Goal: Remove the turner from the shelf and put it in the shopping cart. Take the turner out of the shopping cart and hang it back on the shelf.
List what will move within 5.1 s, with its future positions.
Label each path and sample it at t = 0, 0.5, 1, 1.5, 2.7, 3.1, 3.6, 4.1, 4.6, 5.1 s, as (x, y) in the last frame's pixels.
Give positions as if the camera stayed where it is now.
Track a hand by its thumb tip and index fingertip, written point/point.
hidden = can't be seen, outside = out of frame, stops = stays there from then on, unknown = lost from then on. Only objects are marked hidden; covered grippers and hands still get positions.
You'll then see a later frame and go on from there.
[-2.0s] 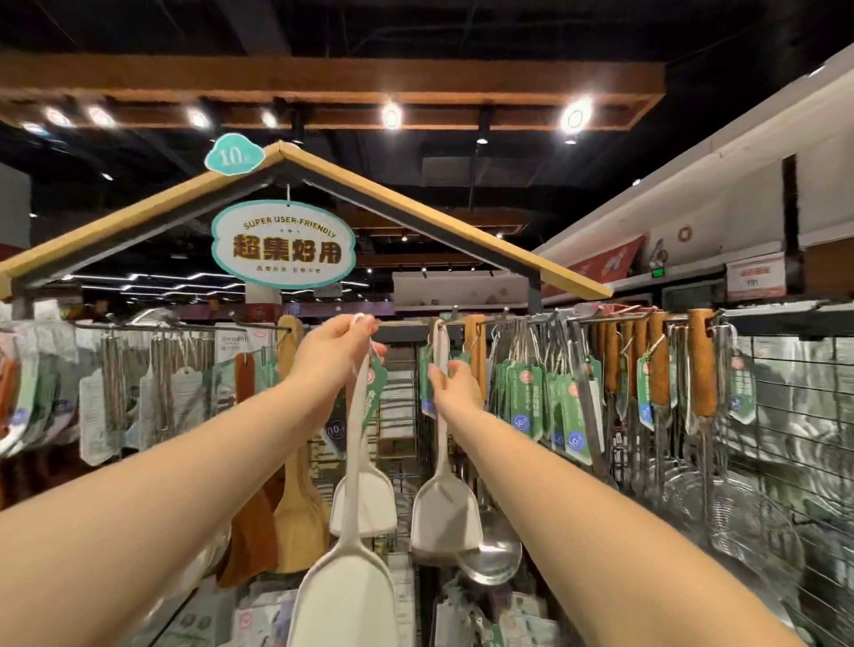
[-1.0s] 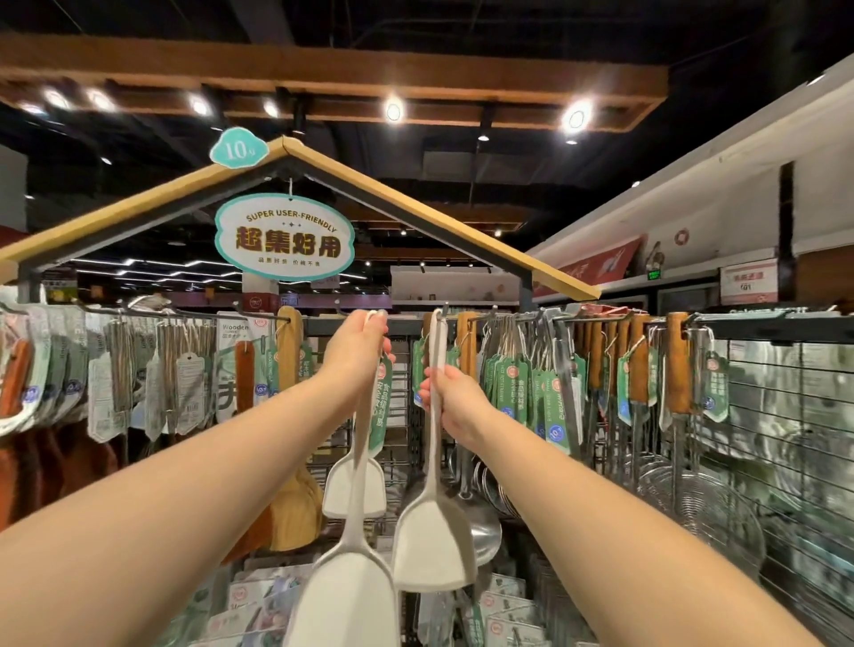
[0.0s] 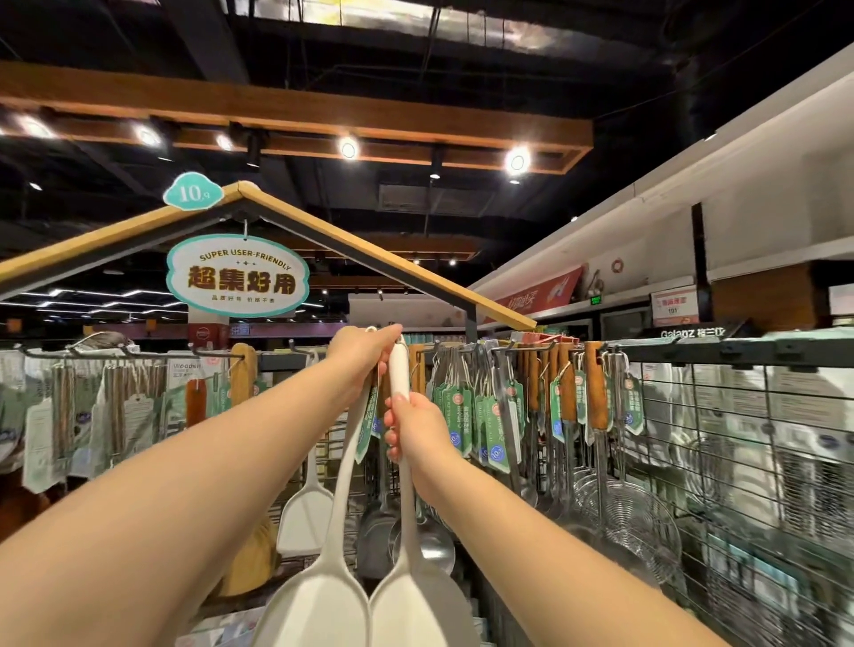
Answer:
white plastic turner: (338, 527) (350, 559) hidden hidden hidden hidden hidden hidden hidden hidden
white plastic turner: (408, 520) (405, 543) outside hidden hidden hidden hidden hidden hidden hidden
left hand: (400, 324)/(394, 346) (375, 320)/(375, 359) outside unknown
right hand: (394, 396)/(381, 405) (387, 403)/(371, 420) outside unknown

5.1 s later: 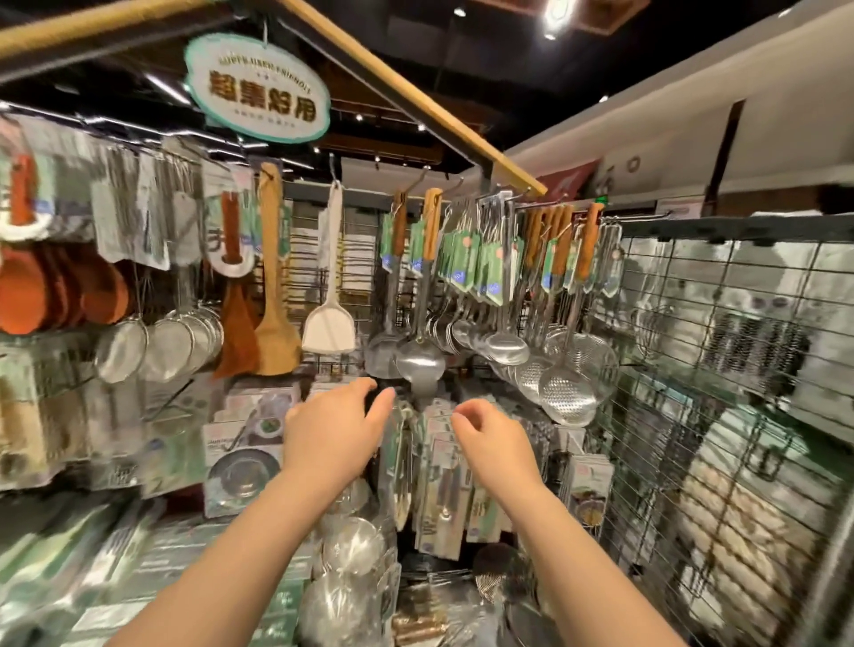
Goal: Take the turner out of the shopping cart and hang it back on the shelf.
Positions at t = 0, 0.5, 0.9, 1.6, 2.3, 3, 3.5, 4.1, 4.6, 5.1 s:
left hand: (389, 385)/(377, 385) (365, 360)/(357, 368) (333, 372)/(339, 395) (297, 423)/(313, 450) (263, 386)/(285, 408) (105, 512)/(146, 495) unknown
right hand: (456, 409)/(450, 409) (428, 382)/(419, 386) (402, 391)/(387, 389) (387, 438)/(374, 435) (355, 416)/(350, 408) (202, 527)/(191, 519) unknown

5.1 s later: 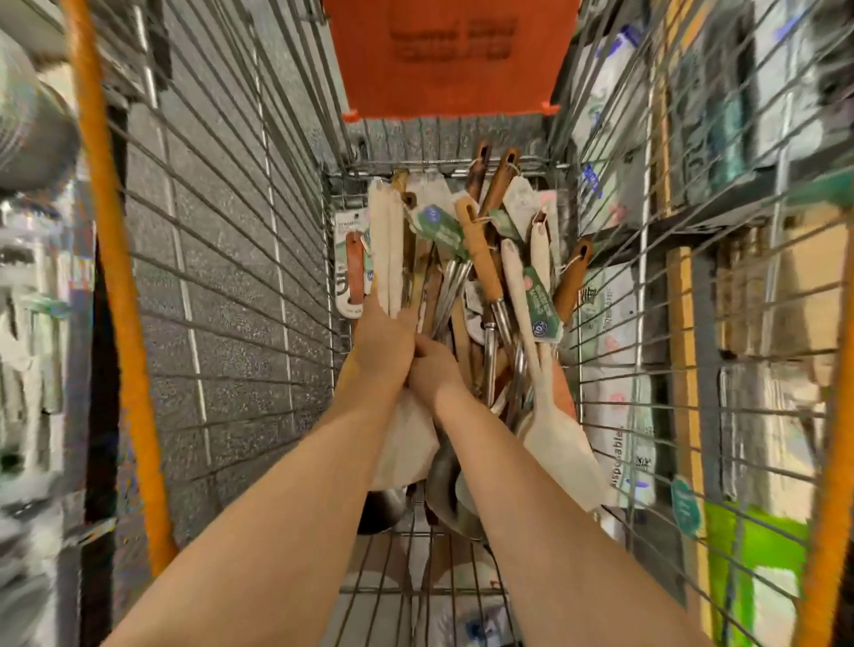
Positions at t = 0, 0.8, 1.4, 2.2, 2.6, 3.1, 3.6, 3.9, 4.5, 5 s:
white plastic turner: (540, 380) (540, 378) (553, 381) (588, 537) hidden hidden hidden hidden hidden hidden
white plastic turner: (547, 347) (552, 358) (561, 364) (552, 463) hidden hidden hidden hidden hidden hidden
white plastic turner: (400, 347) (508, 372) (477, 385) (475, 534) hidden hidden hidden hidden hidden hidden
white plastic turner: (387, 340) (497, 369) (467, 378) (469, 479) hidden hidden hidden hidden hidden hidden
left hand: (403, 311)/(382, 292) (514, 312)/(511, 325) (483, 322)/(481, 323) (571, 364)/(596, 434) unknown
right hand: (404, 357)/(391, 336) (548, 343)/(545, 346) (542, 352)/(547, 355) (604, 354)/(581, 360) unknown

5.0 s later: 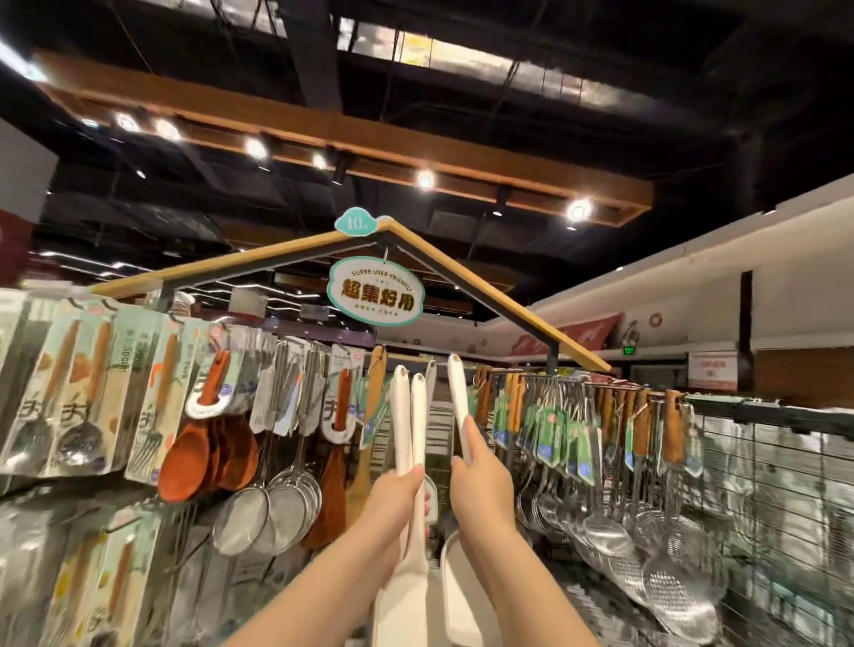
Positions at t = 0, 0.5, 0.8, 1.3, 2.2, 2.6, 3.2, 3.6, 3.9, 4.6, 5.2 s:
white plastic turner: (471, 500) (470, 486) (462, 486) (452, 480) (423, 450) stops
white plastic turner: (416, 520) (425, 511) (420, 497) (396, 504) (385, 508) (394, 509) (433, 556) (457, 533) (452, 522) (446, 489) (441, 469)
white plastic turner: (404, 514) (415, 510) (410, 497) (389, 498) (380, 508) (387, 509) (419, 556) (437, 540) (415, 521) (410, 487) (385, 472)
white plastic turner: (402, 518) (412, 514) (407, 501) (387, 508) (377, 513) (384, 515) (415, 564) (427, 540) (405, 520) (401, 487) (380, 472)
left hand: (419, 465)/(428, 485) (428, 443)/(432, 456) (424, 431)/(431, 448) (402, 442)/(407, 451) (388, 458)/(393, 467) (396, 457)/(398, 467) (435, 479)/(438, 482) (450, 457)/(448, 468) (425, 450)/(434, 461) (419, 420)/(427, 428) (398, 423)/(405, 428)
right hand: (463, 453)/(471, 409) (464, 437)/(469, 397) (461, 441)/(464, 400) (451, 455)/(454, 408) (428, 460)/(433, 409) (441, 439)/(458, 405) (435, 467)/(443, 418) (464, 444)/(473, 396) (455, 441)/(464, 397) (446, 418)/(453, 380) (442, 424)/(446, 384)

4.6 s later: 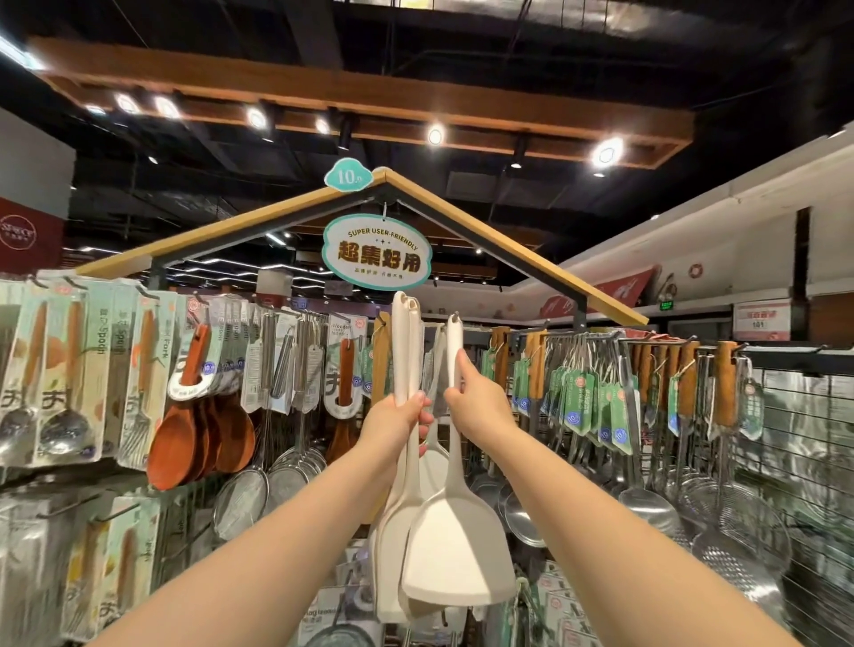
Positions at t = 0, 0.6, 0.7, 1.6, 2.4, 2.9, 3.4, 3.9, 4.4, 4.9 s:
white plastic turner: (455, 467) (453, 443) (448, 438) (437, 424) hidden hidden hidden hidden hidden hidden
white plastic turner: (412, 467) (388, 450) (385, 457) (417, 474) (454, 477) (463, 462) (470, 487) (484, 481) (470, 469) (441, 440)
white plastic turner: (402, 467) (382, 450) (378, 457) (408, 475) (425, 479) (410, 477) (405, 469) (401, 471) (396, 460) (371, 456)
left hand: (419, 391)/(430, 400) (400, 395)/(408, 400) (399, 399)/(405, 404) (430, 414)/(440, 417) (449, 402)/(463, 413) (436, 401)/(450, 410) (428, 390)/(442, 403) (418, 392)/(431, 402) (417, 382)/(429, 395) (392, 390)/(405, 397)
right hand: (452, 387)/(460, 343) (453, 393)/(456, 349) (450, 393)/(453, 349) (434, 379)/(436, 364) (451, 369)/(461, 330) (461, 359)/(468, 319) (448, 383)/(449, 345) (467, 380)/(469, 343) (461, 368)/(466, 337) (446, 374)/(456, 341)

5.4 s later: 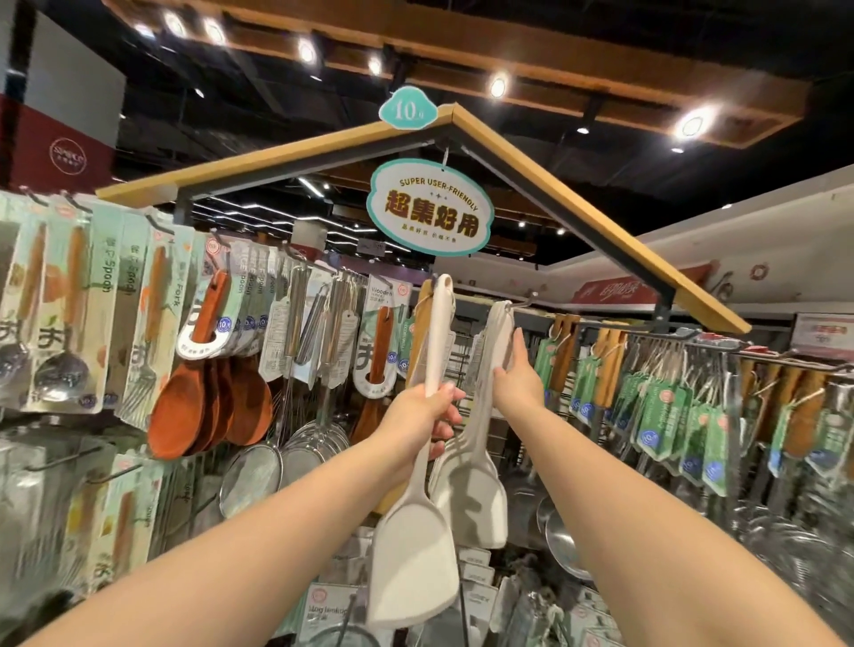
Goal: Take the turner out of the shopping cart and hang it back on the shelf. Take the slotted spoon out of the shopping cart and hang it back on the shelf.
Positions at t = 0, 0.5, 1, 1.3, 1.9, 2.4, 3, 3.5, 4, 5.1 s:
white plastic turner: (422, 460) (466, 488) (494, 537) (495, 505) (500, 486) (488, 449) (480, 426) (483, 435) (483, 435) hidden
left hand: (452, 383)/(466, 394) (504, 398)/(518, 414) (516, 427)/(539, 449) (519, 439)/(535, 466) (508, 447)/(519, 460) (471, 451)/(476, 444) (433, 438)/(441, 429) (458, 456)/(472, 443) outside/(396, 598) unknown
right hand: (503, 366)/(523, 327) (505, 372)/(483, 392) (490, 393)/(487, 423) (514, 378)/(503, 397) (508, 372)/(499, 388) (496, 376)/(489, 389) (489, 369)/(480, 393) (522, 405)/(511, 417) outside unknown

